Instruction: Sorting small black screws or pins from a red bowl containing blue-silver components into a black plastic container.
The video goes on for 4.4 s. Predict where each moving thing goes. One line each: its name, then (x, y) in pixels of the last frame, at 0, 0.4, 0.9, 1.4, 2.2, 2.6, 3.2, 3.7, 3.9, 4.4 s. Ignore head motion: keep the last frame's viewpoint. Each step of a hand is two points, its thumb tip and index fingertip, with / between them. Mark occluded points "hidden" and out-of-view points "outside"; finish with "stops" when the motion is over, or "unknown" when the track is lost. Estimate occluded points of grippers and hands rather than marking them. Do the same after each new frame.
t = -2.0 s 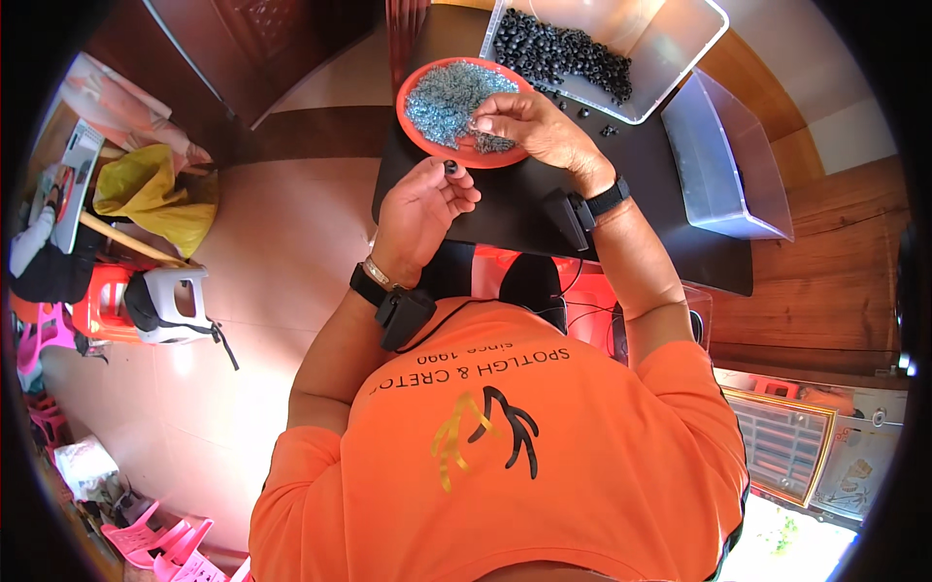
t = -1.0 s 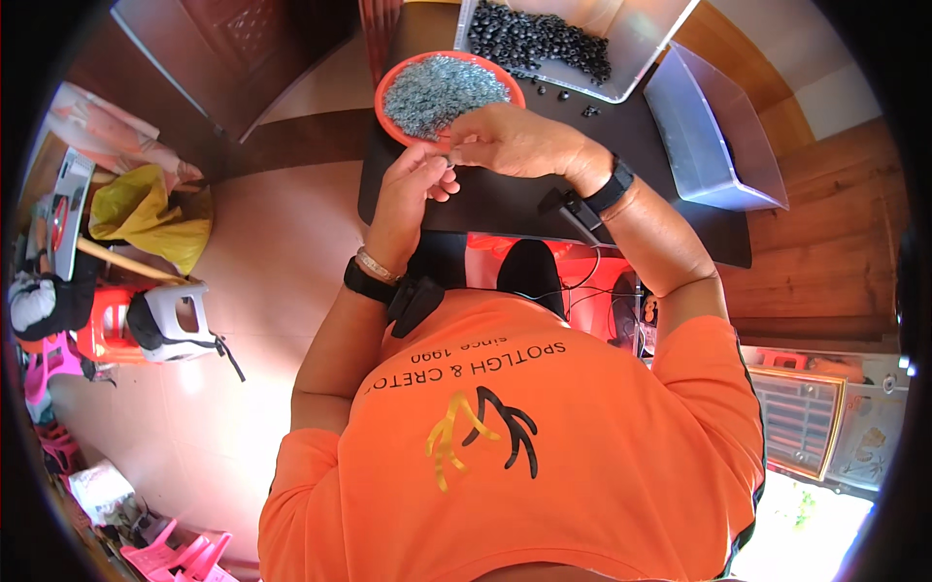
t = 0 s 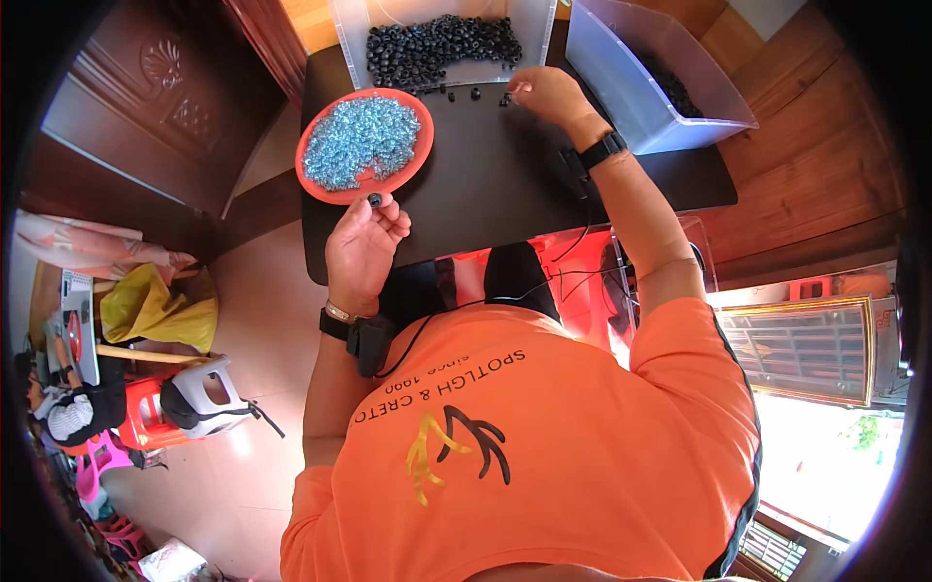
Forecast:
small black plastic plunger: (504, 102) (497, 100) (407, 168) (365, 192) (360, 197) (358, 195) (355, 193) (353, 191) (352, 194) hidden
left hand: (362, 202)/(380, 203) (358, 203)/(378, 204) (368, 203)/(396, 203) (358, 203)/(389, 198) (351, 200)/(382, 191) (351, 201)/(374, 184) (349, 200)/(377, 180) (345, 202)/(371, 176) stops
right hand: (513, 91)/(511, 89) (500, 104)/(497, 95) (423, 167)/(415, 159) (389, 184)/(375, 179) (390, 211)/(364, 188) (381, 203)/(360, 182) (378, 207)/(361, 191) (379, 204)/(358, 178) (379, 208)/(357, 181) (374, 200)/(357, 178)

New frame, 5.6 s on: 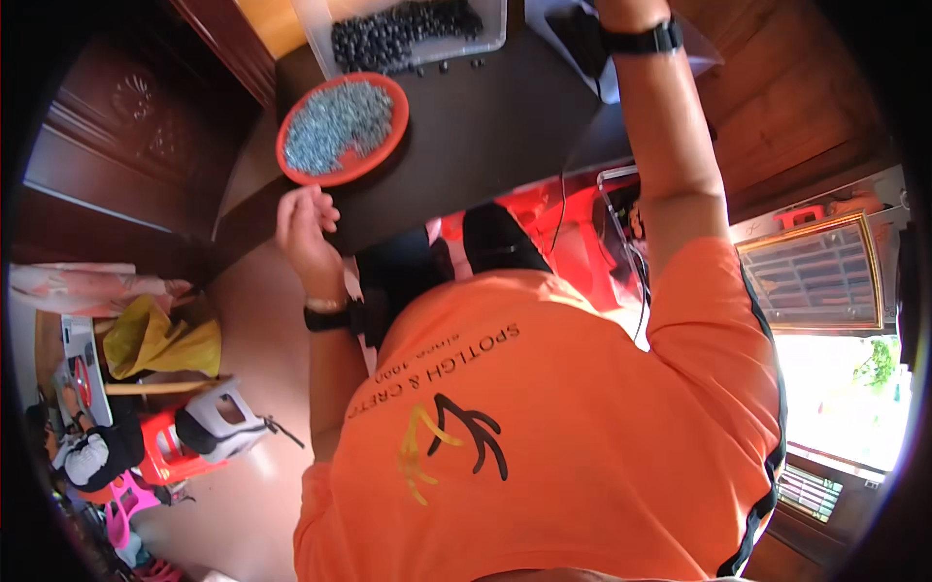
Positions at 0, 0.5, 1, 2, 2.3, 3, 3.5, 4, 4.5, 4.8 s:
small black plastic barrel: (444, 65) (444, 65) (444, 65) (444, 65) (444, 65) (444, 65) (444, 65) (444, 65) (435, 64) (372, 102)
left hand: (303, 204)/(315, 196) (312, 195)/(321, 189) (297, 197)/(304, 192) (296, 195)/(299, 191) (303, 192)/(306, 189) (306, 192)/(310, 188) (321, 200)/(327, 196) (335, 209)/(343, 206) (326, 205)/(341, 198) (345, 147)/(376, 140)

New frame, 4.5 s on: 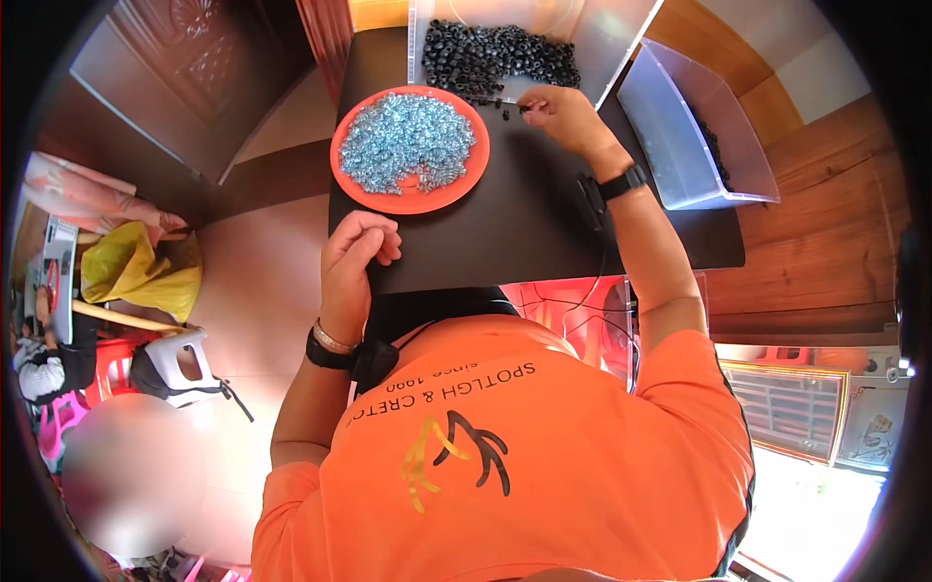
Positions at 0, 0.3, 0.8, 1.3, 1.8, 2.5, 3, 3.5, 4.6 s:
small black plastic barrel: (523, 108) (471, 149) (456, 193) (436, 207) (438, 218) (429, 213) (434, 223) (400, 202) (377, 210)
left hand: (375, 230)/(391, 228) (425, 188)/(456, 188) (435, 188)/(461, 190) (415, 201)/(444, 196) (426, 222)/(442, 210) (412, 210)/(438, 211) (421, 218)/(449, 213) (383, 209)/(407, 208) (364, 215)/(389, 212)
right hand: (526, 119)/(522, 106) (484, 162)/(469, 139) (463, 216)/(457, 185) (445, 220)/(445, 199) (444, 230)/(441, 201) (434, 235)/(428, 201) (444, 232)/(436, 215) (443, 162)/(435, 153) (430, 166)/(424, 162)

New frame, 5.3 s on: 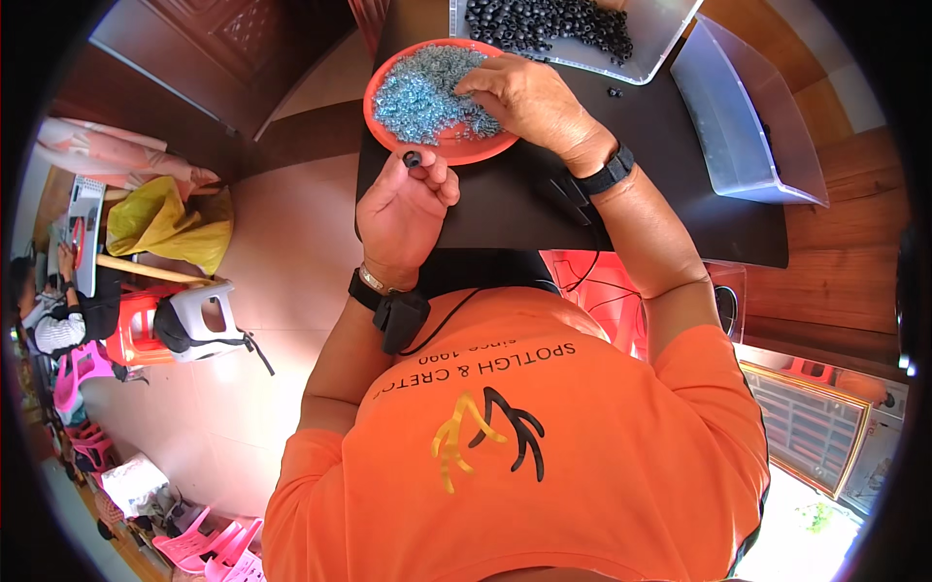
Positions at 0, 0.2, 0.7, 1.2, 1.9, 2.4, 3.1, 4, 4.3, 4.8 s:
small black plastic barrel: (412, 159) (410, 159) (421, 160) (431, 155) (425, 157) (421, 159) (429, 161) stops
small black plastic plunger: (553, 74) (553, 74) (553, 74) (553, 74) (553, 74) (550, 76) (483, 117) (436, 159) stops
tiny blue-silver spring: hidden hidden (445, 126) (426, 144) (423, 152) (422, 157) (429, 160) hidden hidden hidden
left hand: (396, 163)/(423, 161) (393, 162)/(421, 162) (402, 164)/(427, 164) (413, 157)/(439, 154) (405, 165)/(432, 150) (406, 165)/(428, 155) (413, 164)/(440, 161) stops
right hand: (478, 98)/(468, 93) (472, 115)/(460, 109) (465, 126)/(450, 120) (442, 139)/(431, 139) (438, 172)/(427, 163) (552, 69)/(560, 63) (493, 119)/(475, 110) (450, 163)/(431, 153) (445, 169)/(426, 147) (448, 164)/(434, 150)

